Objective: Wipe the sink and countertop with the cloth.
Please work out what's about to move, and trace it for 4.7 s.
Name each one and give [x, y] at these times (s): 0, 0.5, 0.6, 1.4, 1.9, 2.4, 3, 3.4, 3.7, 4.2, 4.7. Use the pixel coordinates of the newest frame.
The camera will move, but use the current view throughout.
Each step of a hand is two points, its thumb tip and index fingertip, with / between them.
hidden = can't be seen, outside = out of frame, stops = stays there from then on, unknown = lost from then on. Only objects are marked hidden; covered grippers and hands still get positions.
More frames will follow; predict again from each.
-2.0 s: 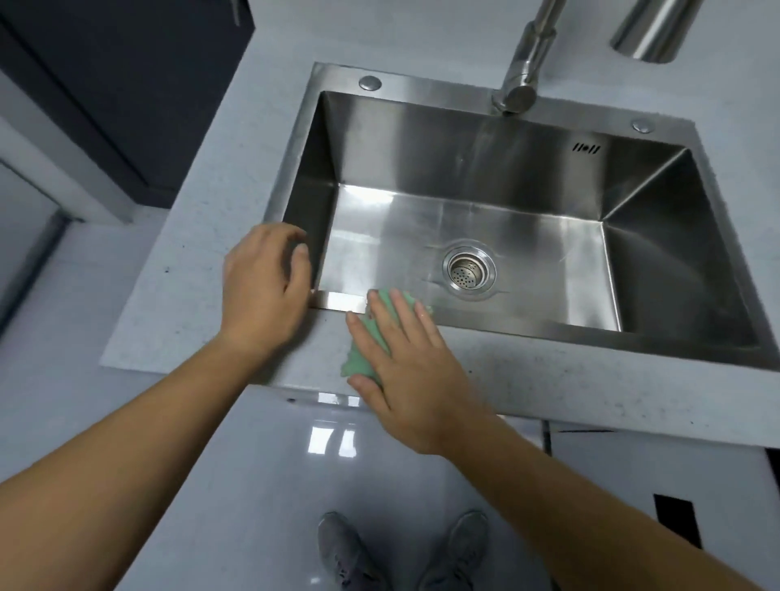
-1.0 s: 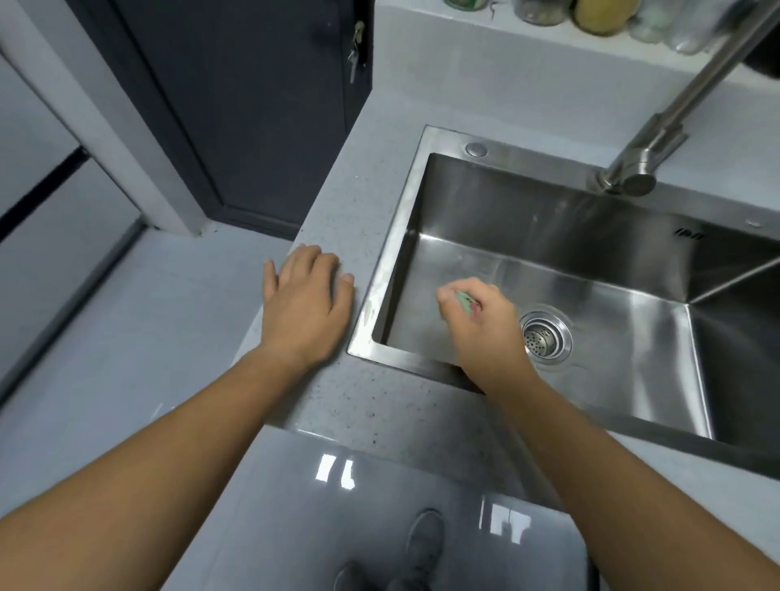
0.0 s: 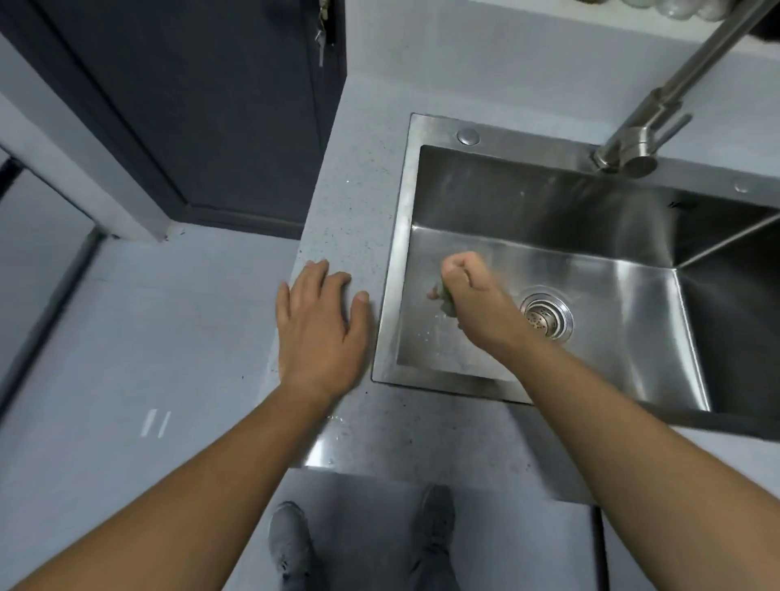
green and pink cloth: [448, 297] [343, 402] [338, 405] [281, 349] [335, 314] [349, 210] [364, 121] [478, 114] [370, 97] [429, 105] [364, 99]
left hand: [358, 294]/[352, 281] [303, 277]/[328, 284] [300, 278]/[325, 286] [290, 233]/[306, 221] [326, 208]/[318, 190] [317, 185]/[309, 174] [343, 115]/[327, 111] [381, 111]/[368, 108] [373, 111]/[364, 105] [385, 124]/[366, 108] [382, 126]/[369, 120]
right hand: [446, 264]/[437, 277] [336, 432]/[349, 371] [330, 434]/[346, 373] [272, 376]/[277, 324] [334, 342]/[337, 289] [347, 236]/[350, 193] [362, 152]/[356, 127] [468, 116]/[489, 102] [372, 110]/[365, 91] [426, 108]/[428, 95] [362, 65]/[355, 68]

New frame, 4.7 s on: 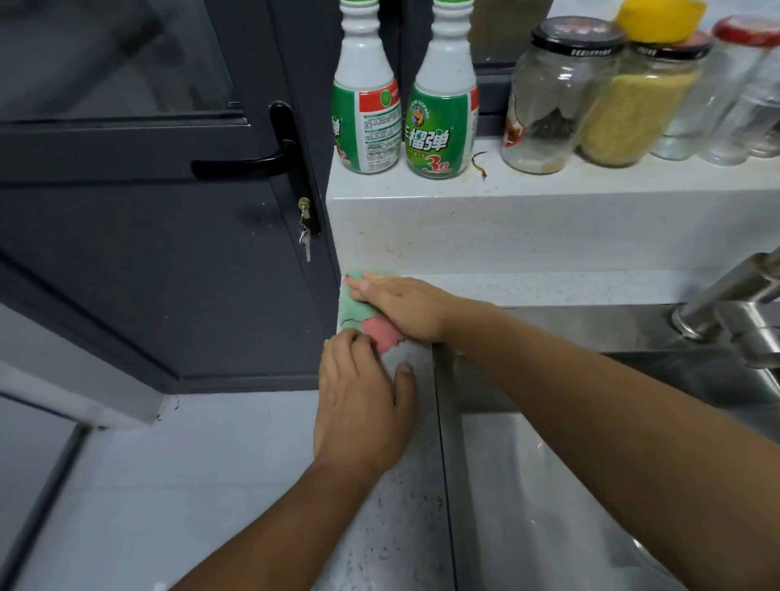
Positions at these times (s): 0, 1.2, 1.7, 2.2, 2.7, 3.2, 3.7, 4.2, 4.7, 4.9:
green and pink cloth: [369, 314] [592, 338] [760, 581] outside outside outside outside [765, 282] outside outside
left hand: [401, 360]/[381, 346] [476, 335]/[444, 314] [486, 402]/[478, 373] outside outside outside outside/[766, 329] outside/[745, 328] outside/[749, 340] outside/[751, 320]
right hand: [362, 285]/[351, 276] [595, 343]/[591, 355] [750, 537]/[734, 510] outside outside outside outside outside/[726, 281] outside outside/[740, 288]

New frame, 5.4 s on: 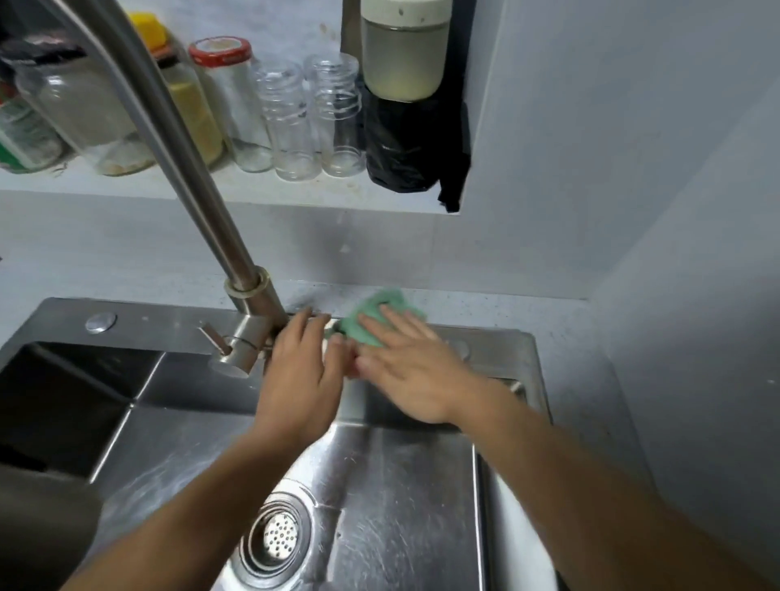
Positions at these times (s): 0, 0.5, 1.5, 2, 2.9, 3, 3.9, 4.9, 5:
green and pink cloth: [372, 322] [559, 317] outside outside outside outside outside hidden outside
left hand: [336, 333]/[332, 318] [373, 326]/[363, 306] outside outside outside outside outside unknown
right hand: [362, 351]/[347, 327] [530, 326]/[546, 304] outside outside outside outside outside unknown

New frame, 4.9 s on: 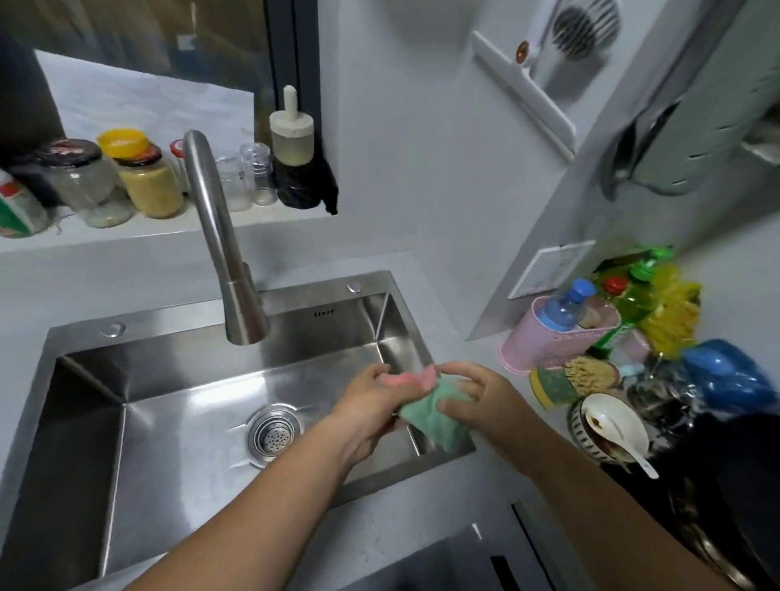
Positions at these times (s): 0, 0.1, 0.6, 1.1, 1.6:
green and pink cloth: [430, 406] [450, 417] [495, 388] [489, 388] [485, 393]
left hand: [437, 383]/[404, 373] [446, 401]/[430, 393] [482, 388]/[480, 384] [472, 374]/[479, 387] [406, 407]/[405, 417]
right hand: [441, 409]/[436, 373] [463, 418]/[458, 382] [507, 386]/[508, 369] [493, 387]/[486, 385] [485, 394]/[488, 401]

